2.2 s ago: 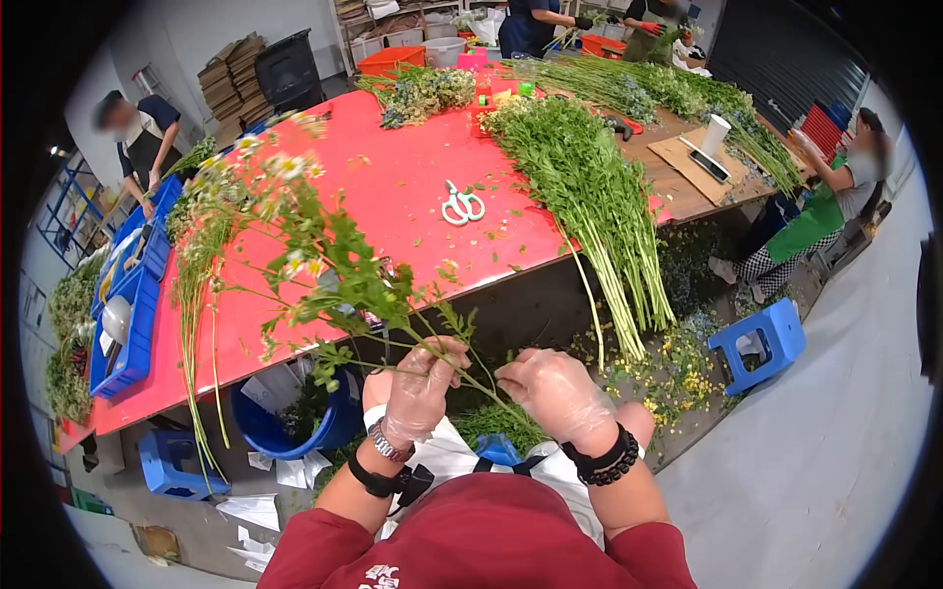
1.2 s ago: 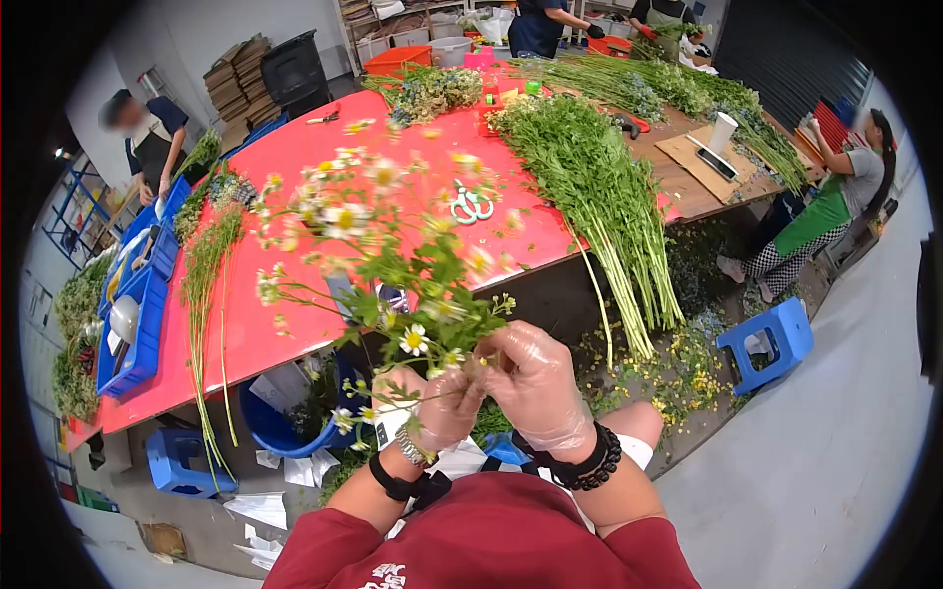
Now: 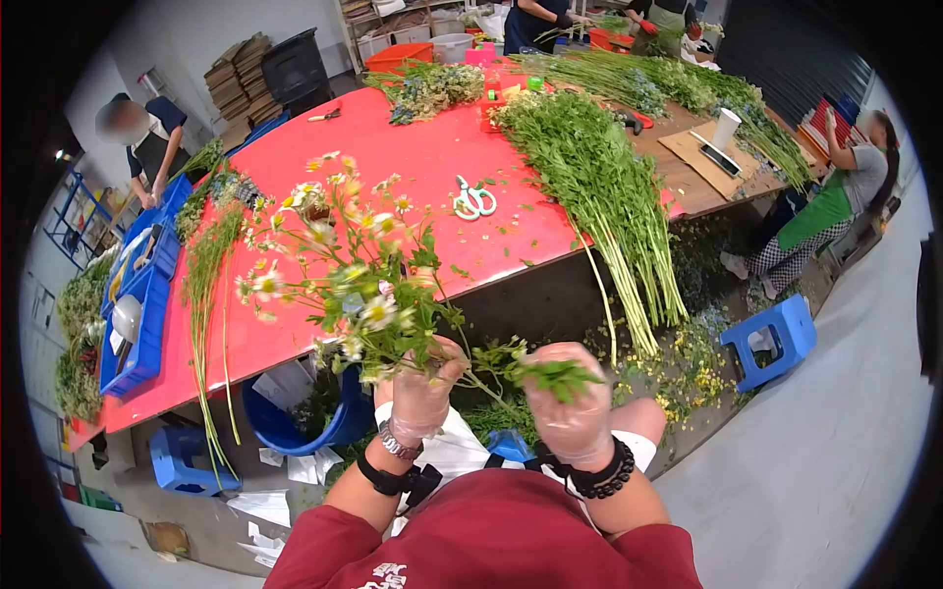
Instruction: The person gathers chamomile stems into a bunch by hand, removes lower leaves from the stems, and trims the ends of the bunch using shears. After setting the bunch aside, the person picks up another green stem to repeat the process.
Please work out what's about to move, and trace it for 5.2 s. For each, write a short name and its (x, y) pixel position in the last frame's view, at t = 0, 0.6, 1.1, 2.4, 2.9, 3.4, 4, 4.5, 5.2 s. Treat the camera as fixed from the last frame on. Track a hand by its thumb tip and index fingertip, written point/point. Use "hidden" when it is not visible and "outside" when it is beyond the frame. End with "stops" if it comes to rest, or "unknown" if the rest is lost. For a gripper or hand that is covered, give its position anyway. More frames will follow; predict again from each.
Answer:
branching chamomile stem with white flowers: (380, 306) (375, 365) (385, 333) (381, 344) (403, 341) (385, 343) (424, 375) (399, 369) (463, 318)
left hand: (462, 366)/(456, 356) (465, 405)/(469, 374) (469, 389)/(468, 388) (476, 401)/(473, 397) (486, 406)/(484, 407) (480, 403)/(478, 398) (487, 412)/(486, 386) (484, 416)/(483, 390) (480, 380)/(485, 372)
right hand: (522, 374)/(527, 366) (500, 394)/(478, 335) (500, 388)/(495, 371) (532, 355)/(532, 300) (505, 347)/(491, 327) (522, 355)/(522, 336) (485, 400)/(465, 371) (488, 394)/(484, 383) (530, 366)/(548, 324)

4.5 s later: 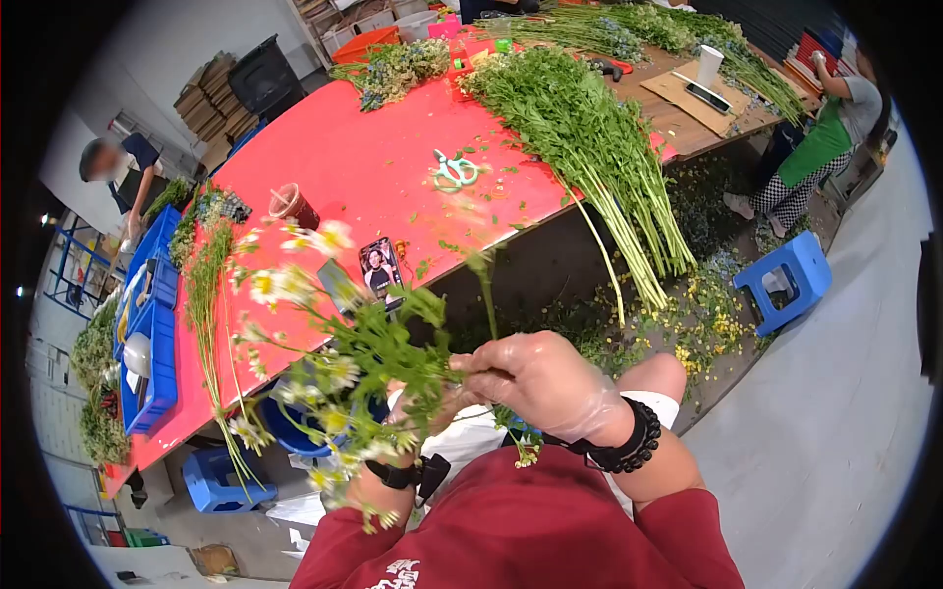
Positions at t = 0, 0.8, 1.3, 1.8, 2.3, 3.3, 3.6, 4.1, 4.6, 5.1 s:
branching chamomile stem with white flowers: (383, 361) (442, 296) (485, 255) (591, 265) (510, 257) (506, 261) (511, 259) (534, 241) (537, 242) (494, 289)
left hand: (481, 397)/(478, 369) (477, 358)/(480, 349) (498, 334)/(501, 326) (468, 337)/(474, 311) (509, 323)/(475, 290) (488, 312)/(484, 286) (495, 311)/(486, 290) (462, 310)/(456, 310) (488, 349)/(465, 313) (489, 336)/(481, 305)
right hand: (476, 376)/(471, 364) (509, 343)/(524, 292) (509, 336)/(515, 315) (549, 332)/(541, 314) (513, 325)/(511, 315) (503, 329)/(502, 319) (503, 328)/(497, 313) (517, 314)/(518, 307) (525, 309)/(528, 300) (519, 343)/(509, 330)

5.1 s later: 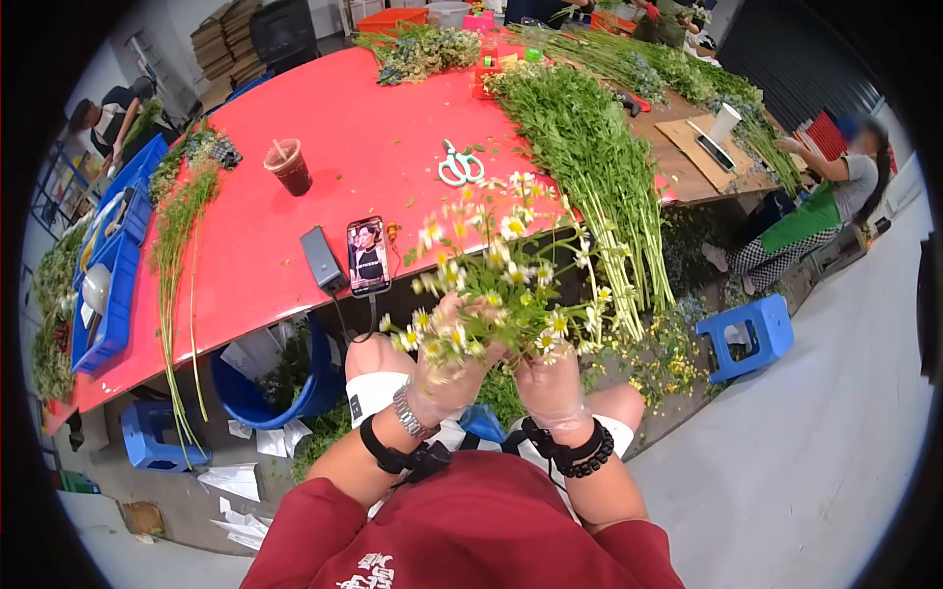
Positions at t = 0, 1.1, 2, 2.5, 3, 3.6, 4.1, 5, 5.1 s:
branching chamomile stem with white flowers: (498, 294) (466, 304) (503, 326) (473, 336) (468, 390) (339, 342) (220, 226) hidden hidden
left hand: (486, 341)/(484, 308) (449, 355)/(462, 323) (481, 374)/(487, 343) (455, 364)/(470, 347) (435, 360)/(469, 365) (377, 366)/(388, 350) (206, 351)/(209, 290) (256, 368)/(244, 353) (296, 382)/(287, 367)
right hand: (511, 352)/(505, 337) (554, 326)/(545, 311) (526, 356)/(516, 339) (557, 361)/(552, 344) (599, 357)/(607, 337) (524, 393)/(525, 355) (472, 373)/(471, 362) (598, 276)/(622, 252) (578, 281)/(604, 240)

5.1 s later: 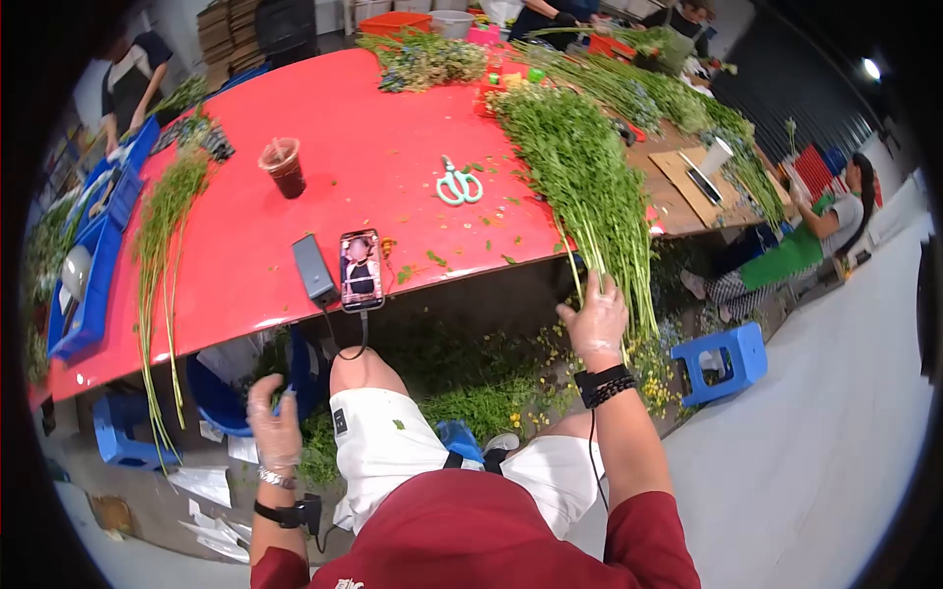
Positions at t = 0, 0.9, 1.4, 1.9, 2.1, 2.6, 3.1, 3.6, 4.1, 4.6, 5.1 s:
leafy green chamomile stem: hidden (616, 149) (619, 132) (657, 154) (650, 164) (653, 165) (639, 172) (519, 140) (480, 226) (543, 309) (555, 306)
left hand: (283, 397)/(274, 380) (319, 445)/(312, 439) (319, 450)/(313, 441) (319, 432)/(309, 418) (331, 427)/(323, 409) (336, 435)/(325, 417) (342, 430)/(331, 416) (412, 284)/(417, 265) (484, 328)/(486, 319) (503, 390)/(509, 382) (492, 392)/(492, 387)
right hand: (570, 310)/(598, 272) (660, 272)/(658, 267) (726, 247)/(731, 240) (777, 316)/(779, 305) (754, 325)/(758, 313) (738, 325)/(741, 313) (724, 337)/(728, 325) (585, 376)/(589, 363) (547, 373)/(550, 360) (570, 355)/(577, 332) (572, 364)/(563, 342)

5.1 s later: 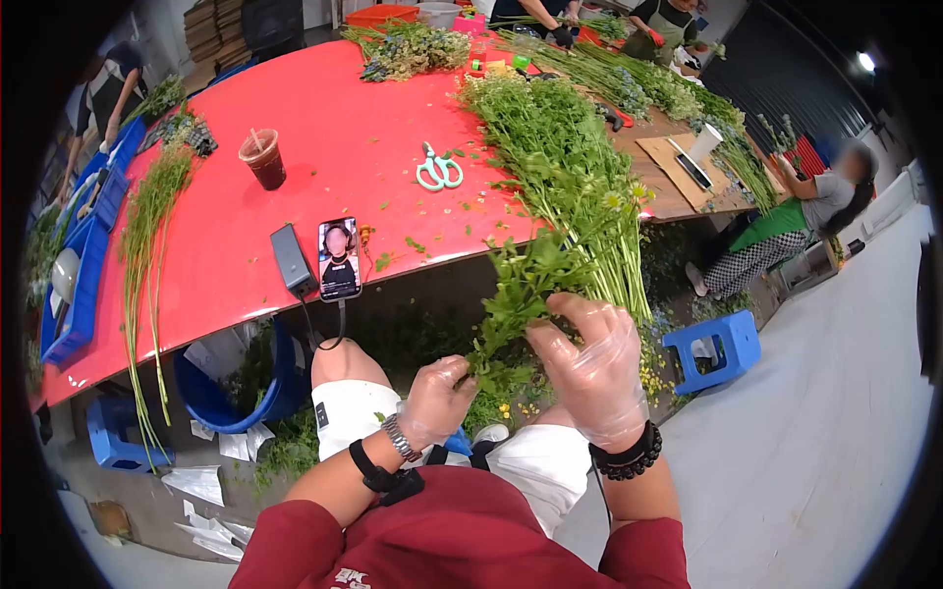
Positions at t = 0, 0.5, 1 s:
leafy green chamomile stem: (533, 287) (535, 294) (546, 313)

